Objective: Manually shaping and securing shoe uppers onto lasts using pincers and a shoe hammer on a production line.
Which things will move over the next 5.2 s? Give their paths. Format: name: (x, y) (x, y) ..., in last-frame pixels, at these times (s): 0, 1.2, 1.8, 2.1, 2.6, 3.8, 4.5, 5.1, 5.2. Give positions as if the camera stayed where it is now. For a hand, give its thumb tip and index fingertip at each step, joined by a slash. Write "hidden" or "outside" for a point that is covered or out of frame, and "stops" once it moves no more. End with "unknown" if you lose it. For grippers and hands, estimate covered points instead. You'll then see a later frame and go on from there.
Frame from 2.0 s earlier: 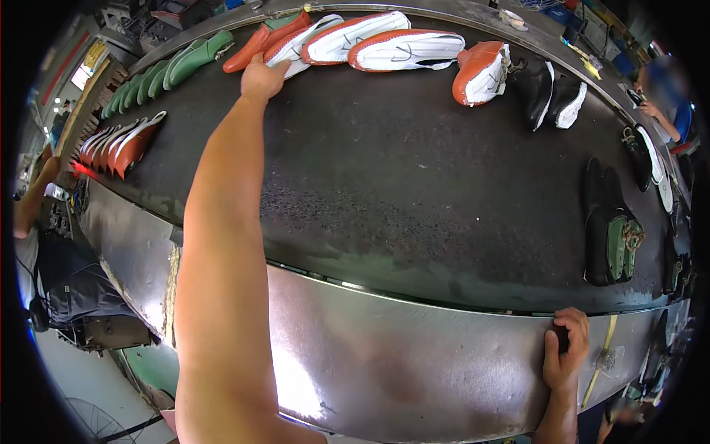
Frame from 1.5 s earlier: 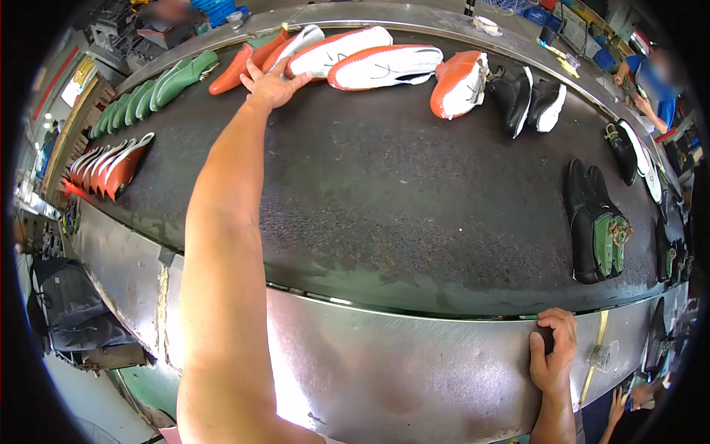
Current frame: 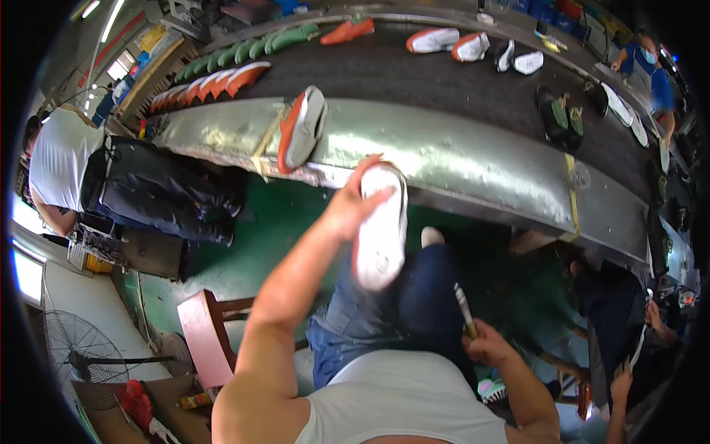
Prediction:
metal lasting pincers with hammer head: (464, 309) (441, 285) (445, 284) (457, 263) (454, 266) (439, 320) (461, 292) (480, 304) (484, 305)
orange shoe on last with white insole: (379, 226) (414, 298) (418, 297) (418, 300) (417, 298) (428, 297) (430, 294) (427, 284) (424, 278)
left hand: (394, 190)/(383, 158) (409, 273)/(421, 243) (429, 259)/(429, 248) (428, 261)/(429, 250) (422, 261)/(422, 249) (408, 295)/(413, 289) (426, 308)/(433, 284) (408, 307)/(405, 265) (427, 284)/(419, 249)
right hand: (468, 347)/(463, 330) (438, 304)/(440, 299) (451, 307)/(457, 304) (452, 291)/(454, 300) (449, 281)/(439, 280) (453, 336)/(453, 316) (462, 313)/(466, 310) (469, 325)/(469, 319) (471, 324)/(471, 318)

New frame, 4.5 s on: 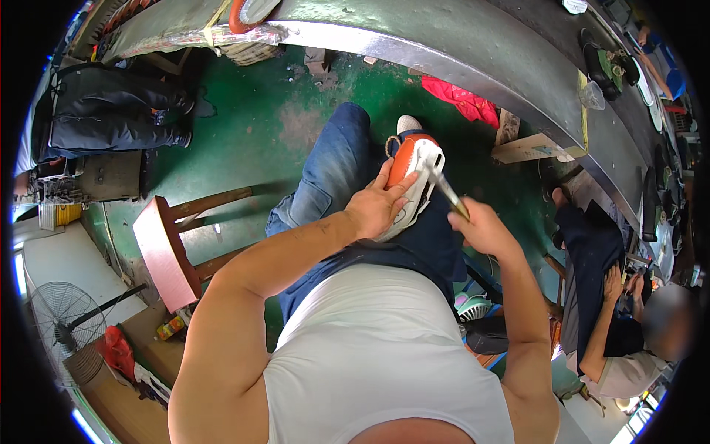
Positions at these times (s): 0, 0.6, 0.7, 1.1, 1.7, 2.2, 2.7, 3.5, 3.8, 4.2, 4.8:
metal lasting pincers with hammer head: (446, 189) (465, 208) (470, 210) (430, 216) (416, 208) (427, 197) (436, 158) (406, 232) (407, 235) (431, 241) (435, 216)
orange shoe on last with white insole: (408, 186) (409, 168) (408, 157) (401, 191) (399, 190) (403, 193) (402, 193) (400, 196) (398, 195) (406, 194) (412, 64)
left hand: (404, 203)/(413, 174) (385, 196)/(384, 141) (414, 165)/(406, 118) (383, 204)/(380, 198) (398, 180)/(397, 162) (403, 187)/(408, 156) (403, 191)/(393, 155) (407, 189)/(401, 174) (404, 187)/(399, 172) (396, 225)/(384, 189) (394, 71)/(393, 40)
right hand: (446, 214)/(450, 212) (452, 230)/(451, 223) (454, 230)/(453, 223) (444, 245)/(445, 218) (418, 229)/(422, 220) (423, 220)/(417, 223) (438, 183)/(437, 196) (431, 245)/(435, 234) (420, 252)/(427, 242) (439, 253)/(446, 268) (444, 227)/(429, 239)

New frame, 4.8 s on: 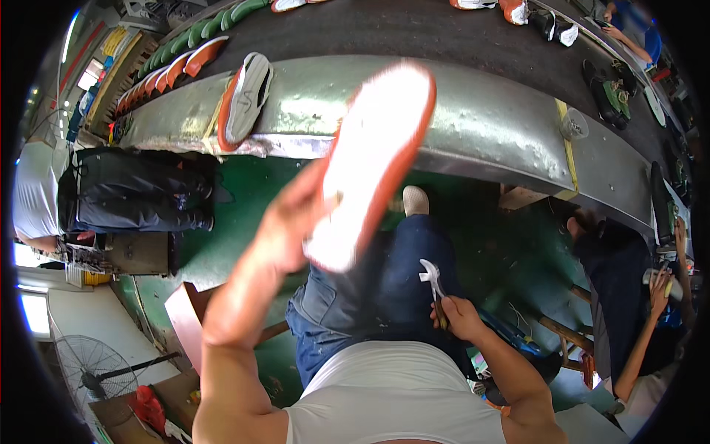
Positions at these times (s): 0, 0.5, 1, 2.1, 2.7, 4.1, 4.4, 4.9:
metal lasting pincers with hammer head: (435, 289) (436, 281) (431, 280) (419, 264) (395, 272) (432, 284) (414, 293) (419, 265)
orange shoe on last with white insole: (372, 164) (374, 13) (380, 35) (380, 35) (380, 35) hidden hidden hidden
orange shoe on last with white insole: (244, 101) (244, 101) (261, 163) (373, 278) (374, 276) (403, 270) stops
left hand: (342, 192)/(346, 149) (375, 39)/(374, 28) (252, 117)/(264, 108) (366, 249)/(370, 226) (367, 251)/(370, 228) (382, 303)/(378, 256) (381, 266)/(390, 256) (390, 267)/(390, 242)
right hand: (444, 298)/(433, 310) (448, 291)/(431, 305) (433, 296)/(429, 301) (415, 282)/(415, 274) (399, 292)/(403, 284) (441, 305)/(442, 283) (431, 309)/(434, 297) (436, 288)/(439, 271)

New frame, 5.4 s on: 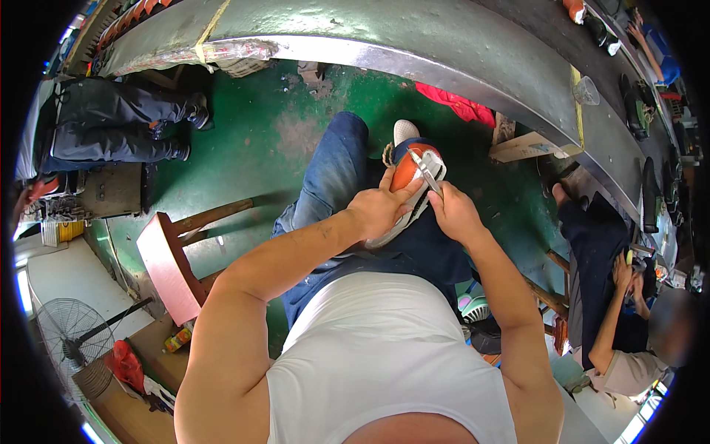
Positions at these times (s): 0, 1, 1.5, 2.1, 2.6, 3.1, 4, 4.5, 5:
metal lasting pincers with hammer head: (428, 176) (453, 207) (443, 210) (424, 211) (421, 201) (417, 206) (450, 188) (408, 224) (419, 245)
orange shoe on last with white insole: (407, 192) (402, 181) (399, 203) (402, 203) (397, 206) (396, 202) (396, 204) stops
left hand: (406, 206)/(417, 176) (371, 207)/(366, 156) (404, 201)/(405, 177) (389, 196)/(380, 202) (386, 174)/(403, 179) (405, 178)/(404, 173) (415, 186)/(407, 178) (413, 187)/(405, 180) (408, 214)/(398, 180)
right hand: (430, 195)/(436, 189) (441, 231)/(440, 224) (444, 237)/(442, 229) (434, 241)/(431, 238) (434, 220)/(442, 219) (416, 228)/(411, 234) (451, 210)/(457, 217) (434, 240)/(436, 227) (439, 261)/(441, 252)

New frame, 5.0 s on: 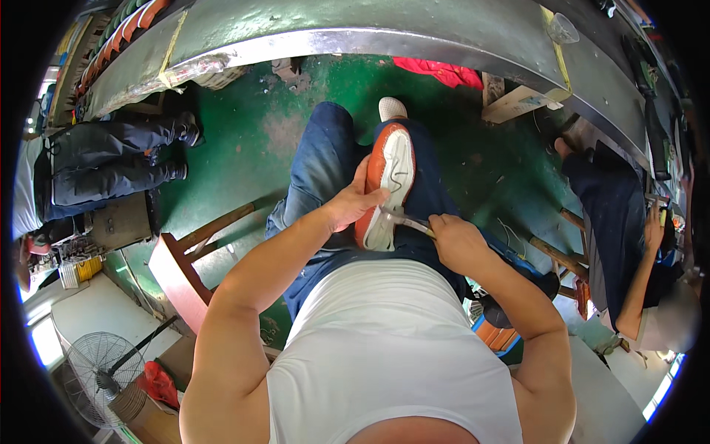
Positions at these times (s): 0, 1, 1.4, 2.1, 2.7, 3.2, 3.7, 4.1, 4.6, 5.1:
metal lasting pincers with hammer head: (410, 223) (423, 180) (434, 169) (423, 179) (410, 181) (419, 185) (429, 195) (467, 131) outside outside
orange shoe on last with white insole: (385, 186) (380, 183) (361, 175) (360, 173) (362, 170) (367, 176) (375, 181) (374, 182) outside outside
left hand: (392, 193)/(380, 160) (391, 166)/(370, 154) (378, 172)/(376, 141) (383, 167)/(383, 152) (385, 166)/(384, 149) (388, 174)/(388, 154) (409, 169)/(392, 160) (405, 176)/(388, 163) outside outside
right hand: (433, 237)/(435, 228) (431, 201)/(438, 211) (435, 186)/(437, 194) (428, 201)/(420, 202) (410, 199)/(404, 206) (421, 211)/(424, 210) (442, 215)/(447, 211) (469, 158)/(472, 152) outside outside

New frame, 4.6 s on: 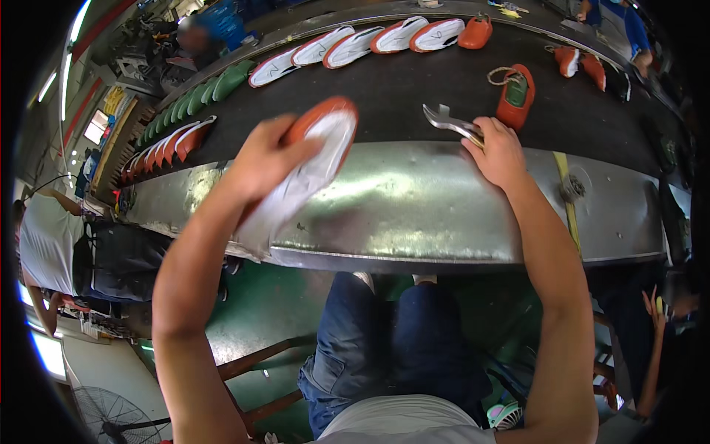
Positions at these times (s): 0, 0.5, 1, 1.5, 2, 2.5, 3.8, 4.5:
metal lasting pincers with hammer head: (457, 127) (464, 143) (488, 162) (481, 162) (455, 145) (446, 131) (398, 346) (396, 358)
orange shoe on last with white insole: (297, 172) (378, 87) (390, 89) stops
orange shoe on last with white insole: (323, 46) (323, 46) (323, 46) (329, 44) (280, 91) (237, 196) (360, 374) (366, 366)
orange shoe on last with white insole: (275, 68) (275, 68) (288, 67) (310, 46) (262, 97) (217, 189) (216, 220) (216, 220)
left hand: (321, 147)/(314, 139) (412, 72)/(394, 72) (273, 71)/(268, 75) (313, 48)/(300, 60) (265, 108)/(247, 120) (265, 186)/(248, 158) (364, 343)/(364, 315) (367, 329)/(368, 303)
right hand: (470, 143)/(478, 128) (478, 156)/(484, 138) (495, 174)/(497, 149) (487, 172)/(487, 145) (467, 156)/(473, 137) (457, 145)/(465, 128) (398, 363)/(392, 363) (397, 373)/(390, 374)

